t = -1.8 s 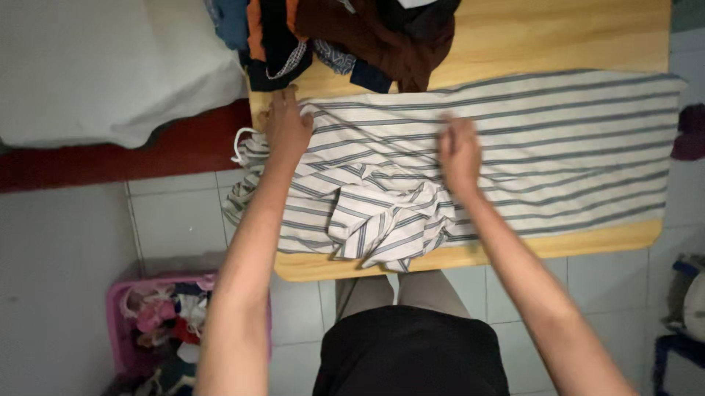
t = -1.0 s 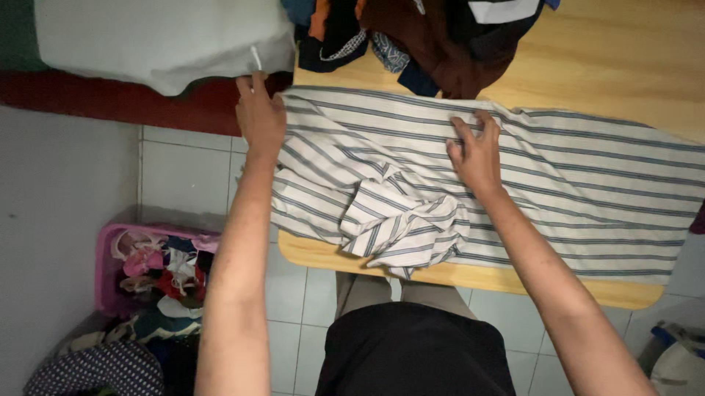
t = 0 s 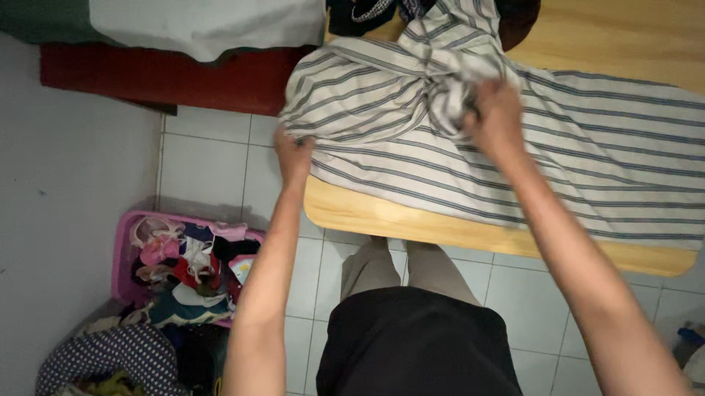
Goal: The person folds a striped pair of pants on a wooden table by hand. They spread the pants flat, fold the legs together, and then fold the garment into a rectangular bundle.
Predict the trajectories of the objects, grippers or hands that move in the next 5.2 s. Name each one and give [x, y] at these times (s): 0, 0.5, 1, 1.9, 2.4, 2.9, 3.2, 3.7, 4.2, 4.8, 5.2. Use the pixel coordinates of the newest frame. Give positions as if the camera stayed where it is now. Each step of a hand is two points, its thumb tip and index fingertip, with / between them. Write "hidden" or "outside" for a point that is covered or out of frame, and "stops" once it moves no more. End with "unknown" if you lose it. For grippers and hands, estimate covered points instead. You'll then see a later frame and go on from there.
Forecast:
white pants with dark stripes: [490, 148] [485, 140] [497, 144] [464, 158] [470, 149] [471, 147] [462, 143] [462, 143] [458, 138] [457, 141] [457, 145]
left hand: [310, 138]/[286, 122] [279, 172]/[279, 168] [408, 115]/[412, 86] [433, 143]/[441, 116] [430, 189]/[430, 172] [409, 205]/[413, 199] [406, 204]/[410, 196] [403, 201]/[405, 201] [400, 199]/[400, 197] [395, 203]/[399, 202] [391, 207]/[391, 193]
right hand: [464, 118]/[473, 85] [437, 133]/[466, 102] [415, 154]/[411, 141] [516, 141]/[525, 117] [501, 195]/[506, 175] [500, 215]/[501, 206] [513, 210]/[510, 208] [510, 213]/[512, 208] [481, 196]/[484, 193] [498, 201]/[502, 192] [479, 190]/[481, 173]

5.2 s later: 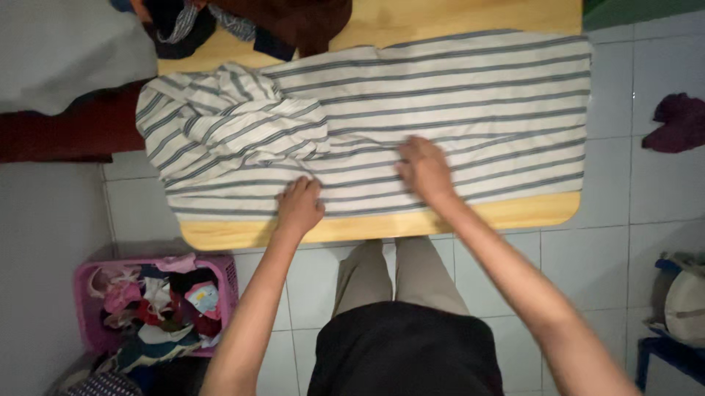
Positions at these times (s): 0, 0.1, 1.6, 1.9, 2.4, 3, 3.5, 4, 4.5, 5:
white pants with dark stripes: [369, 130] [369, 131] [357, 147] [375, 142] [364, 141] [359, 137] [358, 125] [388, 111] [389, 111] [385, 103]
left hand: [320, 204]/[317, 190] [322, 207]/[319, 192] [445, 129]/[450, 101] [453, 124]/[465, 92] [452, 123]/[465, 90] [466, 190]/[483, 169] [369, 185]/[364, 165] [283, 192]/[275, 171] [266, 182]/[258, 164] [235, 142]/[224, 122]
right hand: [399, 170]/[398, 153] [382, 169]/[379, 149] [579, 69]/[565, 77] [593, 95]/[597, 47] [583, 61]/[589, 34] [574, 128]/[588, 106] [509, 133]/[505, 107] [346, 133]/[344, 99] [519, 96]/[522, 89] [379, 81]/[370, 45]

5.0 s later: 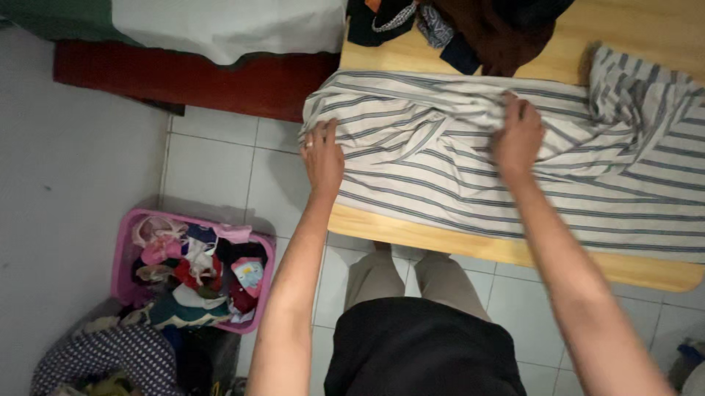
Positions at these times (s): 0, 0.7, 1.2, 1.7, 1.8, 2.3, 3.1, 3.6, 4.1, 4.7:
white pants with dark stripes: [507, 154] [501, 148] [488, 149] [490, 155] [490, 155] [476, 152] [483, 159] [487, 154] [476, 149] [489, 154]
left hand: [336, 149]/[333, 126] [304, 142]/[287, 128] [272, 145]/[277, 140] [285, 140]/[292, 144] [289, 142]/[295, 146] [264, 133]/[270, 114] [274, 128]/[275, 114] [273, 127]/[266, 105] [274, 168]/[267, 141] [373, 181]/[380, 159]
right hand: [500, 131]/[506, 96] [469, 152]/[455, 125] [530, 116]/[525, 109] [471, 185]/[471, 176] [465, 168]/[469, 151] [536, 121]/[534, 121] [484, 154]/[491, 142] [541, 86]/[542, 81] [458, 199]/[455, 175] [467, 166]/[476, 145]

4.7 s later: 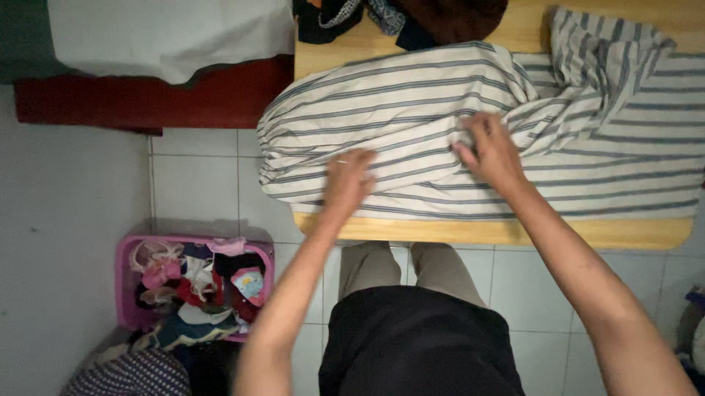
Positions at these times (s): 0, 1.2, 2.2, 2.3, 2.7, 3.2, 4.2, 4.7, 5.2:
white pants with dark stripes: [479, 132] [448, 133] [459, 128] [455, 129] [467, 133] [479, 128] [455, 143] [486, 135] [474, 128]
left hand: [366, 177]/[370, 153] [443, 175]/[446, 158] [456, 174]/[456, 164] [470, 169]/[473, 156] [482, 169]/[489, 146] [478, 164]/[481, 146] [511, 105]/[522, 89] [528, 83]/[544, 46] [501, 190]/[510, 168]
right hand: [458, 147]/[465, 125] [634, 128]/[662, 110] [644, 122]/[667, 90] [641, 112]/[658, 82] [644, 94]/[637, 82] [699, 122]/[701, 121] [654, 129]/[652, 131] outside [681, 157]/[677, 162]

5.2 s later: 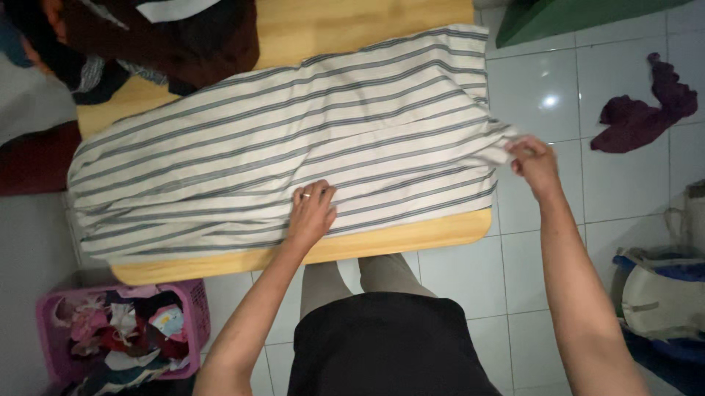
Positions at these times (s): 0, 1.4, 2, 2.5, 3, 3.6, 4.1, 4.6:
white pants with dark stripes: [292, 154] [286, 156] [281, 166] [264, 168] [264, 170] [279, 168] [276, 163] [290, 166]
left hand: [333, 208]/[333, 187] [264, 226]/[256, 206] [155, 247]/[138, 225] [126, 233]/[130, 229] [134, 256]/[134, 251] [141, 252]/[142, 249] [146, 256]/[155, 251] [225, 222]/[227, 207]
right hand: [507, 147]/[508, 153] [433, 178]/[435, 156] [259, 234]/[227, 232] [253, 235]/[238, 228] [253, 223]/[255, 220] [270, 256]/[270, 248] [290, 242]/[282, 231] [308, 213]/[302, 191]

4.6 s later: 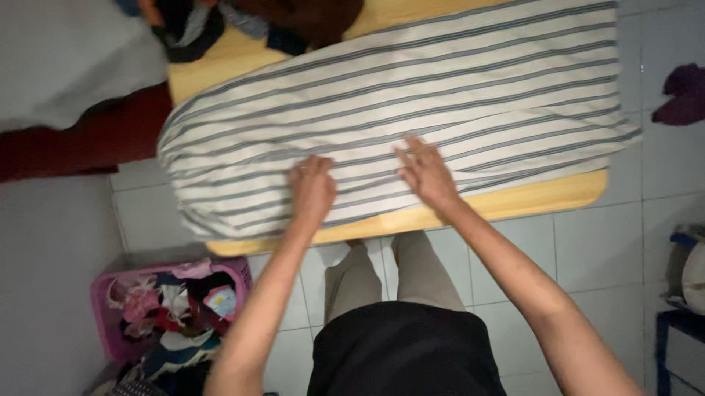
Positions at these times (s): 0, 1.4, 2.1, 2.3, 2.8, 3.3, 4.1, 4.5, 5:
white pants with dark stripes: [394, 121] [374, 129] [364, 119] [375, 115] [373, 107] [383, 93] [364, 103] [368, 111] [384, 107]
left hand: [327, 180]/[329, 164] [429, 209]/[430, 190] [340, 225]/[346, 211] [313, 216]/[317, 194] [303, 204]/[307, 176] [244, 175]/[245, 158] [251, 107]/[241, 84] [365, 183]/[371, 153] [337, 158]/[346, 142]
right hand: [407, 171]/[402, 149] [477, 112]/[474, 88] [394, 189]/[388, 165] [371, 219]/[358, 197] [405, 175]/[399, 160] [445, 155]/[434, 132] [468, 82]/[494, 32] [523, 163]/[580, 115] [632, 90]/[670, 48]

